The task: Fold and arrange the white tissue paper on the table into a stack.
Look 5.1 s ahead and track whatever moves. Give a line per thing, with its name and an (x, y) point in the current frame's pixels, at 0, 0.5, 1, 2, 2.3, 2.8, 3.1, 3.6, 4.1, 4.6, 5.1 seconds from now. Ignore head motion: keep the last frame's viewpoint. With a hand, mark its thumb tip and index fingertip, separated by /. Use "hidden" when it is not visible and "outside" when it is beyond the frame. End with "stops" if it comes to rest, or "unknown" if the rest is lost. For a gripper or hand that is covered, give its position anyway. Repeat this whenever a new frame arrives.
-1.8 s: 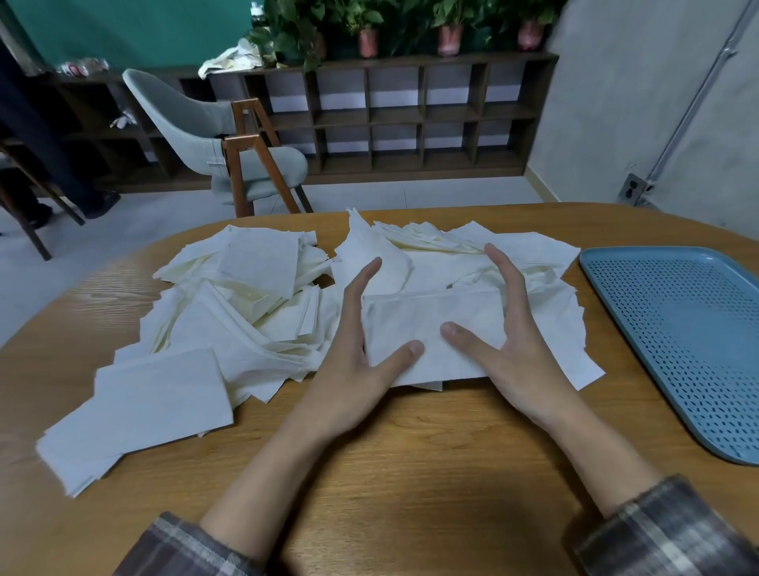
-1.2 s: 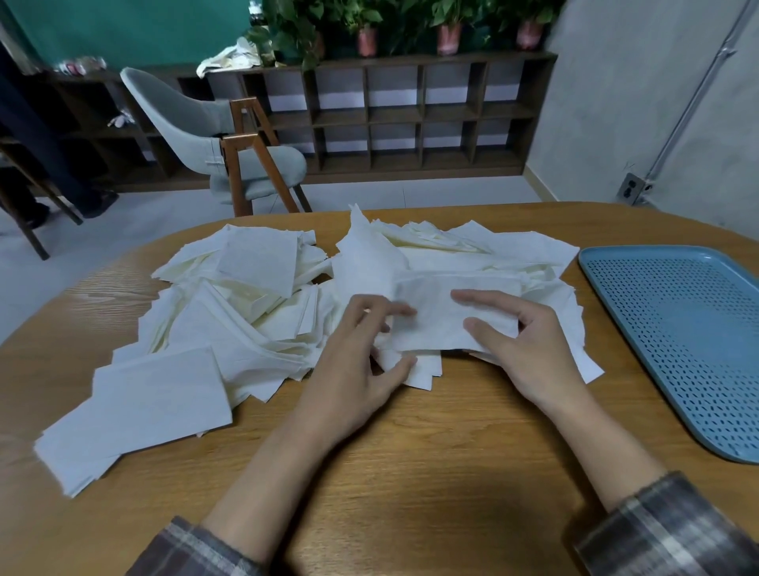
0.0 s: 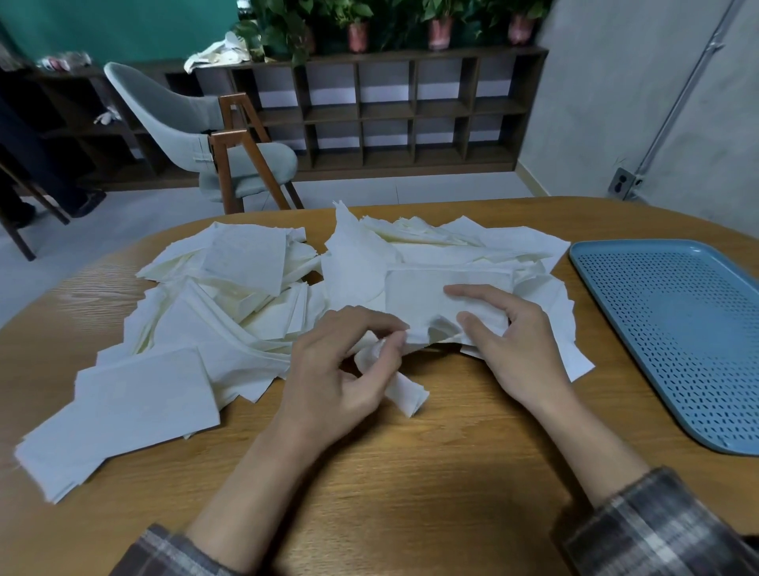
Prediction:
stack of white tissues: (444, 305) (456, 298) (459, 308) (464, 339) (430, 351) (422, 345) (436, 332) (432, 334) (450, 354) (429, 359) (418, 345)
white tissue sheet: (397, 356) (421, 369) (418, 364) (408, 352) (409, 358) (414, 346) hidden hidden hidden hidden hidden
white tissue sheet: hidden (397, 415) (394, 417) (394, 440) (394, 440) (394, 440) (395, 416) (401, 422) (434, 377) (406, 359) (413, 346)
white tissue sheet: hidden (354, 409) (351, 419) (342, 470) stops
left hand: (392, 332)/(394, 333) (384, 314)/(392, 318) (384, 324)/(387, 330) (393, 330)/(382, 301) (401, 341)/(394, 319) (392, 329)/(381, 294) (417, 389)/(425, 373) (423, 408)/(426, 407) (407, 341)/(407, 345) (391, 320)/(388, 321) (392, 314)/(385, 295)
right hand: (465, 313)/(445, 289) (451, 312)/(436, 316) (446, 327)/(449, 336) (437, 325)/(429, 305) (421, 343)/(424, 270) (440, 322)/(449, 254) (462, 314)/(461, 265) (459, 324)/(432, 322) (472, 283)/(426, 317) (424, 337)/(411, 306) (439, 324)/(449, 254)

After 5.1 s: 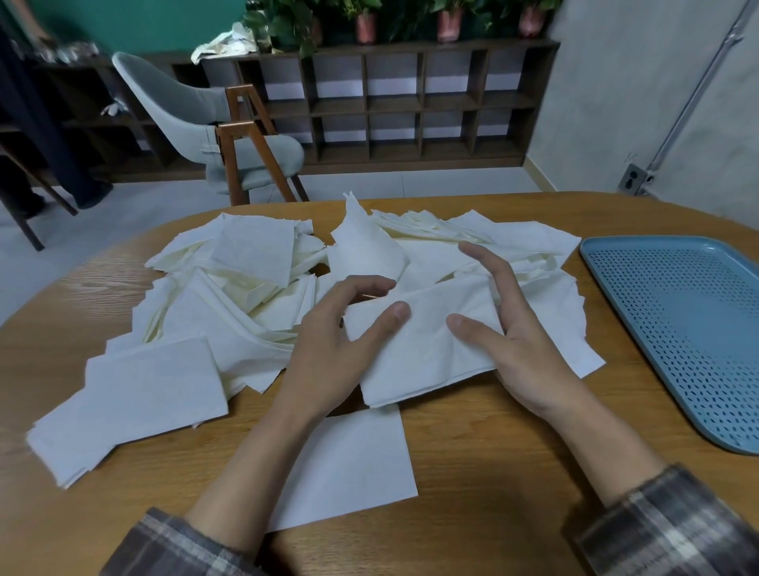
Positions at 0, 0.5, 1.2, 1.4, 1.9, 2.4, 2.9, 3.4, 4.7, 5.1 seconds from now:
stack of white tissues: (427, 338) (423, 345) (436, 333) (432, 332) (454, 328) (425, 358) (429, 348) (424, 336) (473, 301) (468, 303)
white tissue sheet: (350, 467) (350, 467) (358, 470) (390, 445) (409, 389) (418, 356) (427, 349) hidden hidden hidden
white tissue sheet: (368, 245) (368, 245) (368, 245) (368, 245) (368, 245) (368, 245) (368, 245) (368, 245) (368, 278) (373, 278)
left hand: (401, 307)/(395, 288) (405, 335)/(401, 296) (413, 412)/(411, 403) (415, 359)/(414, 361) (429, 350)/(418, 296) (408, 328)/(401, 290) (404, 318)/(388, 285) (399, 319)/(390, 283) (384, 329)/(374, 302) (373, 312)/(371, 310)
right hand: (449, 318)/(460, 247) (443, 337)/(423, 320) (460, 326)/(439, 306) (447, 317)/(433, 309) (440, 323)/(437, 321) (433, 333)/(437, 265) (443, 325)/(448, 254) (438, 333)/(425, 302) (498, 304)/(482, 283) (492, 305)/(475, 286)

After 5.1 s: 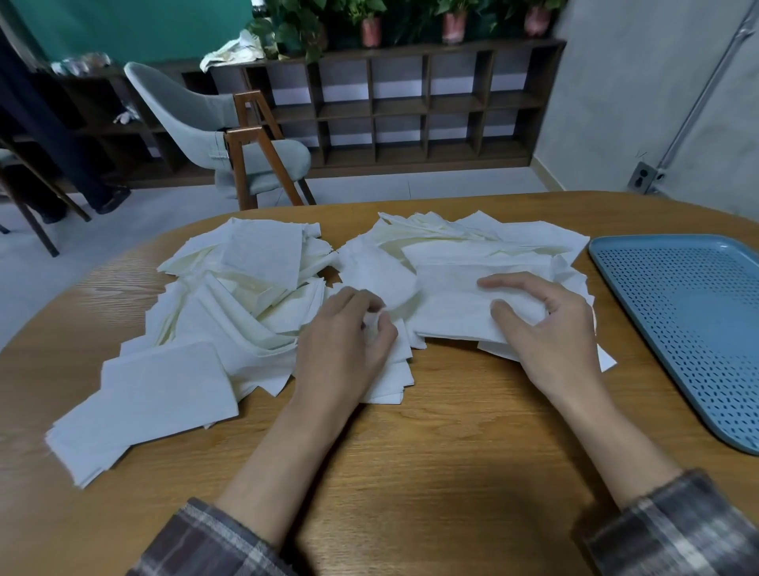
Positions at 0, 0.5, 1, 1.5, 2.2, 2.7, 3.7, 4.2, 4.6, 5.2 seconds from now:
stack of white tissues: (474, 304) (484, 302) (483, 302) (454, 340) (440, 334) (440, 334) (475, 291) (474, 289) (459, 315) (476, 329)
white tissue sheet: (379, 279) (420, 315) (440, 343) (422, 328) (437, 334) hidden hidden hidden hidden hidden
white tissue sheet: hidden hidden hidden hidden hidden hidden (385, 322) (382, 330) (404, 347) (410, 317)
left hand: (380, 313)/(378, 311) (393, 297)/(400, 301) (430, 322)/(419, 273) (411, 316)/(394, 287) (415, 310)/(393, 278) (417, 317)/(403, 275) (412, 356)/(394, 314) (391, 308)/(398, 308) (433, 335)/(412, 283) (400, 309)/(370, 250)
right hand: (499, 306)/(481, 286) (478, 294)/(467, 281) (463, 308)/(462, 308) (460, 318)/(450, 286) (457, 313)/(463, 247) (468, 308)/(479, 236) (496, 299)/(481, 281) (492, 298)/(476, 280) (448, 324)/(434, 313) (468, 302)/(467, 305)

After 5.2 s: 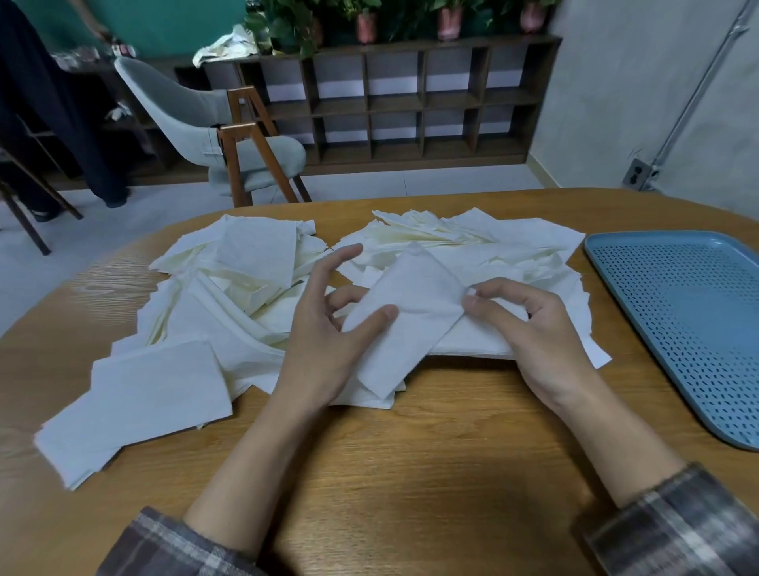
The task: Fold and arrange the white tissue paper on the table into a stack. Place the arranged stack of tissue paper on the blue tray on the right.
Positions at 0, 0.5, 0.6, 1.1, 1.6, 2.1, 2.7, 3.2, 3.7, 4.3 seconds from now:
stack of white tissues: (472, 327) (431, 354) (428, 355) (425, 360) (425, 345) (433, 333) (442, 353) (537, 315) (660, 273) (637, 264)
white tissue sheet: (406, 315) (420, 354) (421, 354) (420, 357) (422, 343) hidden hidden hidden hidden hidden
left hand: (396, 307)/(365, 247) (416, 333)/(407, 284) (415, 331)/(407, 285) (422, 330)/(411, 286) (399, 313)/(378, 272) (408, 325)/(389, 262) (434, 362)/(432, 329) (540, 330)/(531, 284) (663, 277)/(651, 240) (620, 266)/(611, 246)
right hand: (464, 300)/(463, 303) (441, 335)/(426, 295) (437, 340)/(425, 289) (432, 345)/(438, 255) (443, 320)/(446, 253) (455, 312)/(477, 238) (462, 363)/(454, 315) (587, 331)/(584, 277) (716, 280)/(721, 234) (680, 266)/(685, 238)

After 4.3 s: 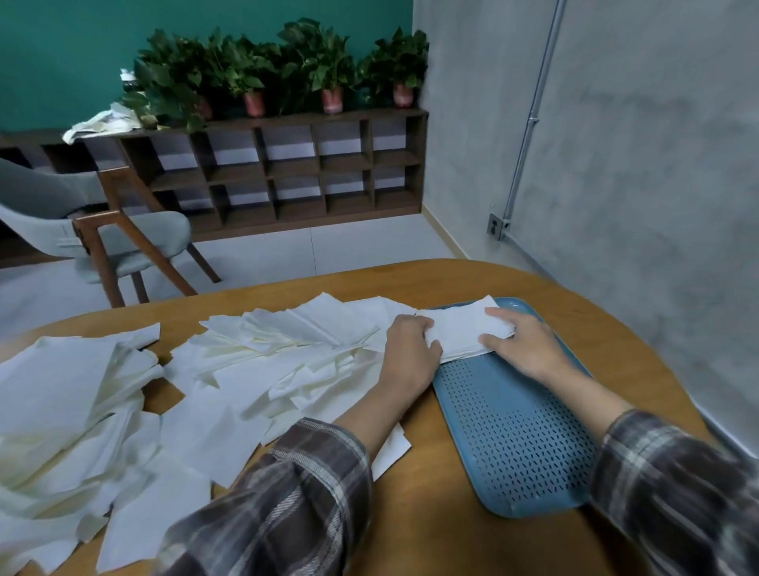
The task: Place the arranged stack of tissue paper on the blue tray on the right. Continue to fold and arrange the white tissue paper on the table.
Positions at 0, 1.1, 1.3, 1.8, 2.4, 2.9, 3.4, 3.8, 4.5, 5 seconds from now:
white tissue sheet: hidden hidden hidden (280, 424) (273, 436) (275, 459) (256, 433) (266, 437) (286, 420) (282, 405)
white tissue sheet: hidden hidden hidden hidden hidden hidden (256, 500) (256, 500) (266, 486) (260, 459)
left hand: (432, 344)/(428, 324) (426, 364)/(431, 342) (350, 398)/(363, 366) (244, 461)/(258, 424) (245, 452)/(251, 443) (255, 469)/(250, 428) (224, 449)/(223, 424) (237, 446)/(213, 410) (262, 471)/(269, 472) (212, 448)/(212, 445)
right hand: (480, 337)/(486, 309) (451, 333)/(451, 304) (400, 367)/(392, 334) (304, 433)/(294, 421) (287, 438)/(293, 433) (312, 427)/(298, 411) (297, 437)/(312, 392) (295, 441)/(281, 437) (310, 425)/(293, 414) (320, 418)/(293, 412)

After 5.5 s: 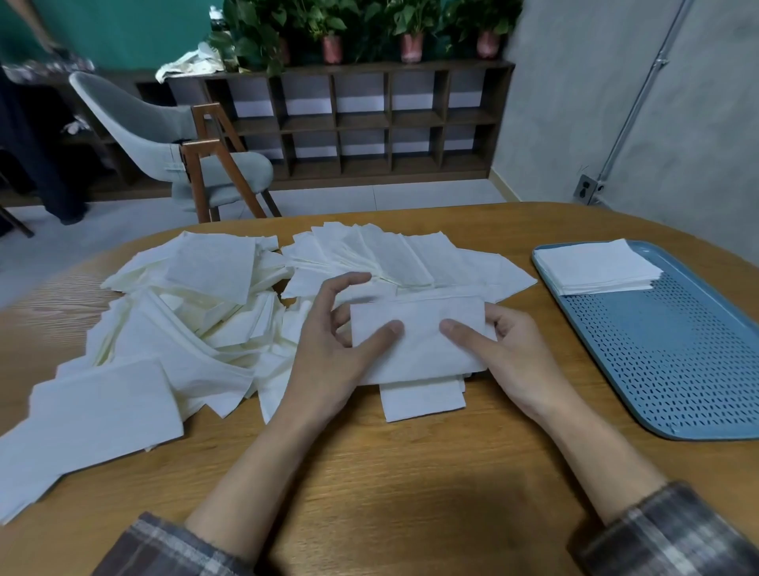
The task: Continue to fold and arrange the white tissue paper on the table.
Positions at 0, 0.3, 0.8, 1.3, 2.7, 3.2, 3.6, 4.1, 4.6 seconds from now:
white tissue sheet: (433, 315) (426, 332) (427, 335) (430, 335) (439, 329) (463, 325) (480, 329) (458, 366) (422, 373)
white tissue sheet: (422, 398) (422, 398) (422, 398) (422, 398) (427, 375) (416, 348) (424, 335) (405, 357) (416, 378)
left hand: (397, 324)/(370, 277) (400, 338)/(406, 329) (410, 337)/(410, 319) (410, 325)/(393, 292) (421, 368)/(425, 368) (405, 330)/(410, 334) (426, 349)/(413, 306) (403, 338)/(390, 300) (419, 365)/(415, 313)
right hand: (449, 322)/(440, 309) (448, 324)/(436, 309) (438, 338)/(434, 303) (454, 336)/(453, 289) (459, 330)/(433, 328) (451, 328)/(436, 327) (455, 322)/(447, 327) (443, 340)/(427, 325) (424, 359)/(416, 330)

